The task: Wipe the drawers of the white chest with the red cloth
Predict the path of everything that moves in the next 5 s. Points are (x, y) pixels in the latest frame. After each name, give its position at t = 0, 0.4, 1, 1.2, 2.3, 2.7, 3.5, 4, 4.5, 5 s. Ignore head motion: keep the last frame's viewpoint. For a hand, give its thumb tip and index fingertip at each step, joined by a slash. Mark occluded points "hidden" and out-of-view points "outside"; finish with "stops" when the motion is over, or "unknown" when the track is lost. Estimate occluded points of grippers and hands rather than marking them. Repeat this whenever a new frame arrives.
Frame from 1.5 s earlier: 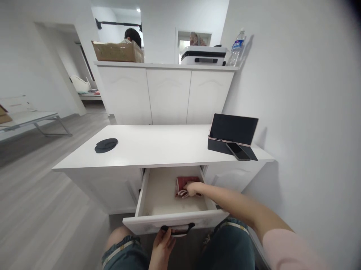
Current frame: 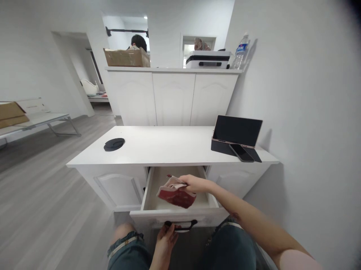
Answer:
red and white cloth: (177, 194) (222, 183) (219, 200) (206, 197) (176, 215) (212, 204) (201, 217) (191, 247) (191, 252) (192, 256)
white drawer with black handle: (180, 217) (179, 210) (179, 197) (179, 197) (179, 197) (179, 197) (179, 195) (178, 182) (177, 175) (177, 175)
left hand: (175, 222)/(171, 227) (175, 214)/(170, 218) (175, 202)/(170, 205) (174, 203)/(170, 206) (172, 249)/(169, 249) (174, 210)/(171, 209) (177, 202)/(174, 203) (176, 186)/(174, 188) (176, 177)/(173, 180) (173, 185)/(174, 189)
right hand: (181, 189)/(174, 188) (227, 180)/(223, 177) (212, 204)/(211, 197) (199, 205)/(196, 196) (183, 219)/(176, 215) (214, 211)/(208, 202) (201, 219)/(200, 209) (192, 245)/(190, 237) (192, 249)/(191, 244) (190, 251)/(191, 245)

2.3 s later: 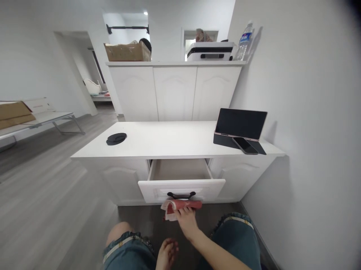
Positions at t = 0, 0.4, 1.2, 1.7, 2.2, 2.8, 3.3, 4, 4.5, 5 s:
red and white cloth: (178, 207) (215, 196) (203, 209) (193, 239) (193, 243) (194, 247) (195, 256) (195, 256) (194, 255) (199, 251)
white drawer with black handle: (181, 189) (181, 189) (181, 187) (180, 175) (179, 168) stops
left hand: (174, 240)/(172, 239) (176, 201)/(172, 200) (179, 193)/(176, 195) (178, 178)/(176, 180) (177, 170)/(175, 172) (175, 178)/(176, 182) unknown
right hand: (185, 210)/(178, 206) (216, 203)/(210, 193) (203, 211)/(202, 202) (194, 237)/(192, 229) (194, 241)/(193, 236) (192, 242)/(193, 237) (194, 249)/(194, 251) (193, 251)/(194, 254) (192, 250)/(193, 251) (196, 244)/(197, 245)

